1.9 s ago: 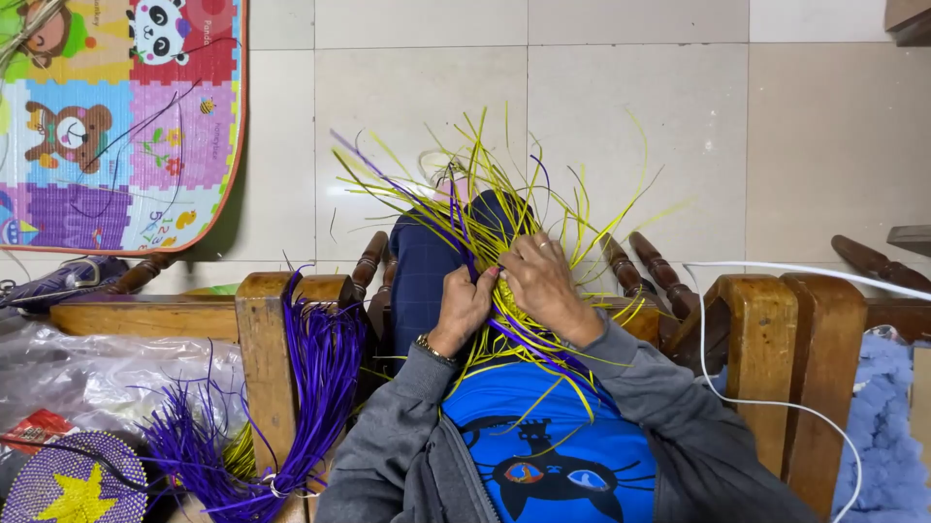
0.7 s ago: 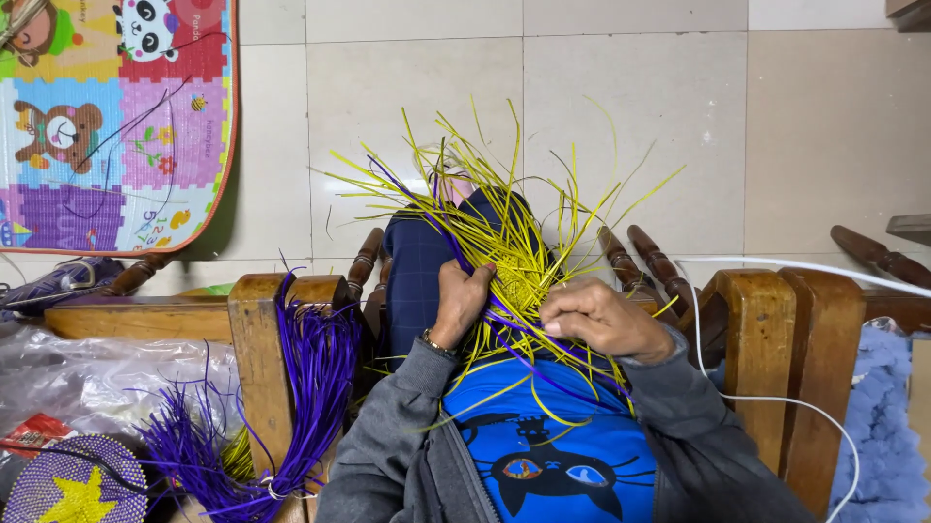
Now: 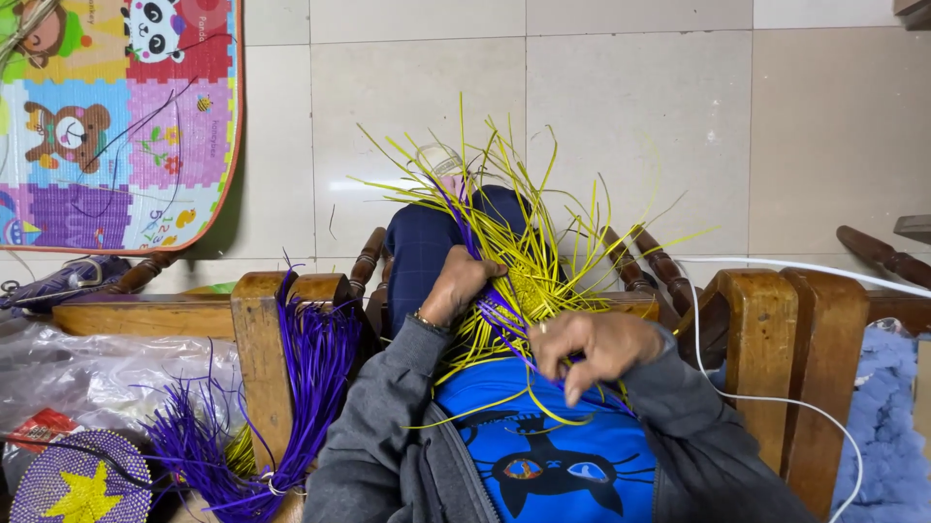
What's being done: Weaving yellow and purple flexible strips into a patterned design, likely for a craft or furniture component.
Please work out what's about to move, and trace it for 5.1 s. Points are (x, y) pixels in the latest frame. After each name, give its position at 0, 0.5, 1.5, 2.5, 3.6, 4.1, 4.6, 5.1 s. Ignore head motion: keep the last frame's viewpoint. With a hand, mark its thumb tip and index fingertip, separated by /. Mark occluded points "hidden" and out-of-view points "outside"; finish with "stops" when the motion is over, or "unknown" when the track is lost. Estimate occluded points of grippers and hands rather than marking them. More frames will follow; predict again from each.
left hand: (512, 265)/(509, 261) (510, 262)/(505, 262) (508, 264)/(506, 259) (513, 261)/(509, 261) (511, 257)/(510, 265) (491, 253)/(466, 244) (497, 248)/(504, 241) (502, 250)/(500, 257)
right hand: (561, 402)/(556, 384) (504, 266)/(490, 261) (517, 292)/(508, 289) (562, 375)/(558, 386) (526, 276)/(516, 268) (524, 270)/(518, 267) stops

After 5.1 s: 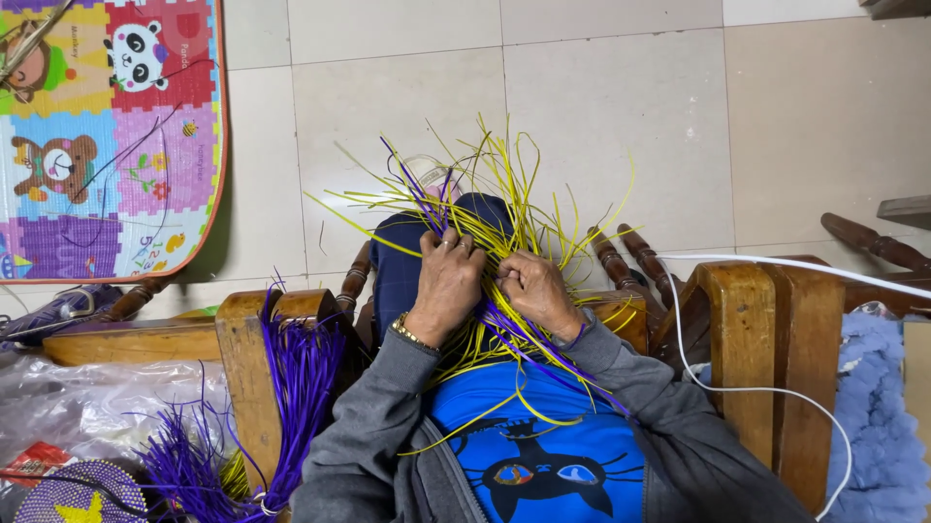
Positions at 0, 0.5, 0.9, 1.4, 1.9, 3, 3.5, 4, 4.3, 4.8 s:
left hand: (480, 259)/(478, 266) (500, 262)/(490, 263) (497, 269)/(496, 264) (392, 173)/(395, 176) (484, 257)/(479, 262) (442, 260)/(441, 255) (483, 273)/(479, 273) (506, 255)/(498, 257) (487, 268)/(486, 265) (488, 267)/(483, 266)

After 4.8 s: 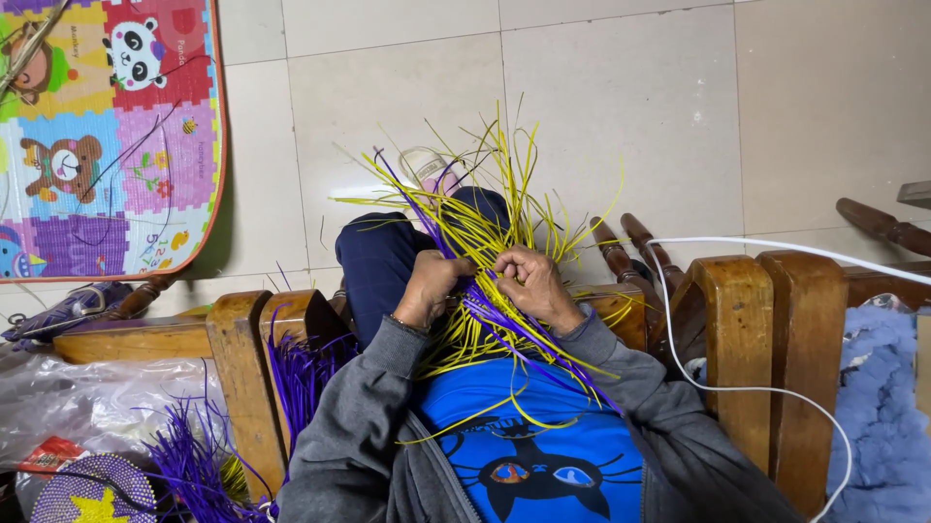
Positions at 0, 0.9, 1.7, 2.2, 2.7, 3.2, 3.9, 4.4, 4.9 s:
right hand: (499, 281)/(495, 271) (495, 272)/(494, 270) (485, 290)/(482, 290) (503, 291)/(496, 289) (508, 293)/(500, 279) (502, 287)/(496, 277) (499, 275)/(495, 261) (500, 259)/(494, 245) (497, 280)/(486, 263)

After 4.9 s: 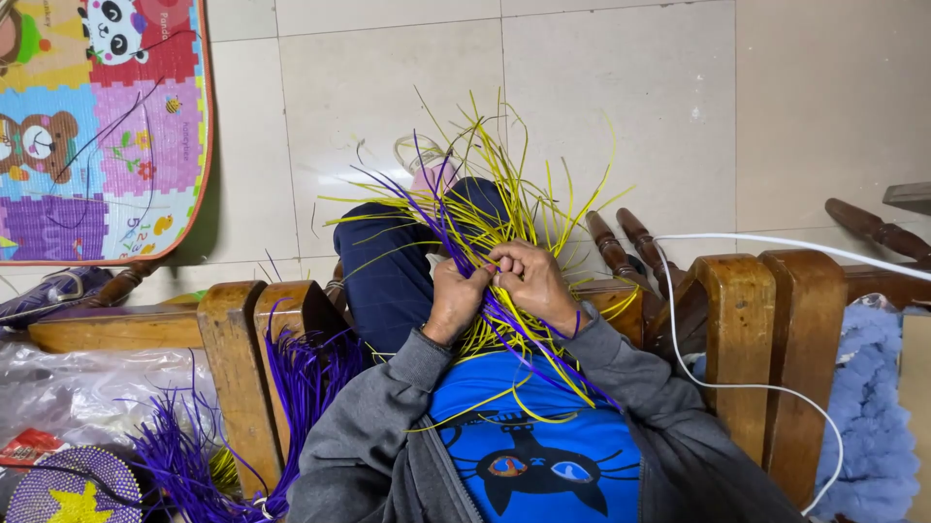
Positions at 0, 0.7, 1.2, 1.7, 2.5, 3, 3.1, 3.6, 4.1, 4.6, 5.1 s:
left hand: (491, 264)/(489, 267) (490, 259)/(488, 270) (480, 254)/(482, 261) (457, 244)/(449, 241) (490, 260)/(491, 269) (485, 266)/(489, 276) (487, 270)/(486, 277) (482, 269)/(486, 275) (487, 265)/(484, 278) (428, 209)/(431, 212) (466, 280)/(473, 283)
right hand: (499, 274)/(488, 257) (502, 274)/(480, 249) (497, 275)/(475, 249) (501, 280)/(479, 252) (512, 272)/(483, 253) (486, 271)/(475, 267) (487, 257)/(476, 257) (498, 265)/(483, 275) (488, 264)/(487, 259) (492, 289)/(489, 272) (501, 296)/(475, 266)

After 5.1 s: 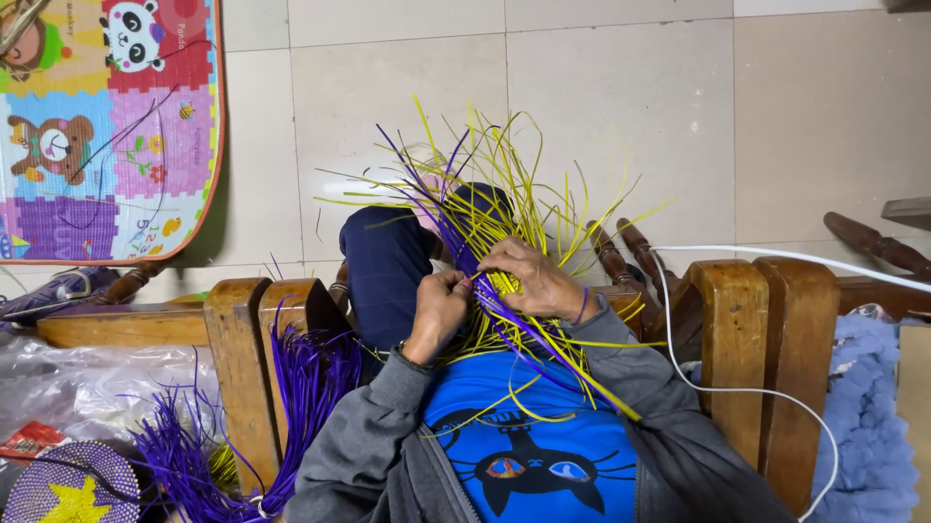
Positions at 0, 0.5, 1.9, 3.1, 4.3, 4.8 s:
yellow and purple weaving with loose strips: (505, 291) (503, 294) (505, 294) (522, 281) (527, 288) (527, 288)
left hand: (469, 279)/(476, 282) (472, 285)/(480, 280) (473, 278)/(479, 281) (498, 275)/(494, 281) (505, 274)/(506, 264) (500, 275)/(501, 270)
right hand: (503, 291)/(478, 261) (477, 281)/(465, 280) (485, 275)/(476, 276) (500, 261)/(493, 267) (513, 262)/(506, 260) (515, 264)/(510, 263)

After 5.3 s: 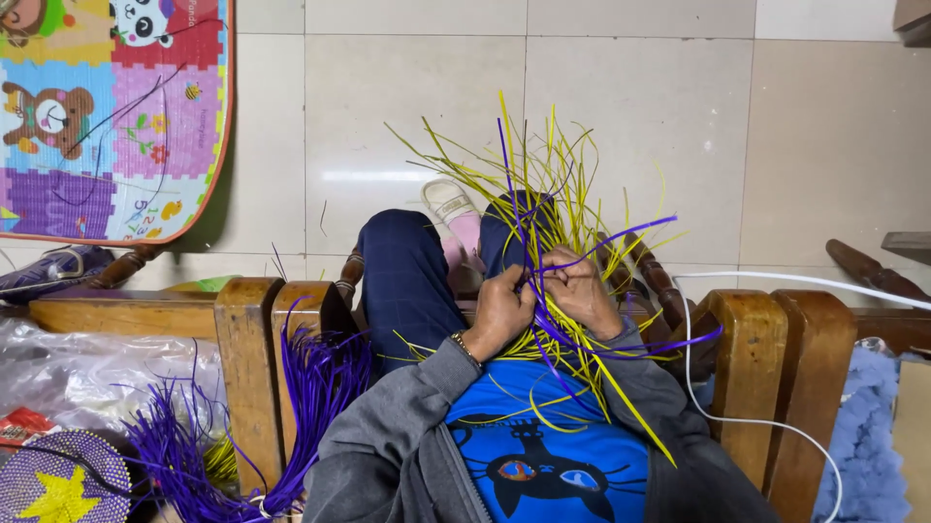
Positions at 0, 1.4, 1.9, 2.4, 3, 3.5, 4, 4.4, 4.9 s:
right hand: (543, 277)/(537, 272) (535, 279)/(529, 271) (546, 273)/(541, 271) (550, 280)/(540, 274) (546, 276)/(537, 275) (537, 266)/(524, 263) (523, 268)/(522, 262) (542, 258)/(531, 256) (531, 262)/(532, 263)

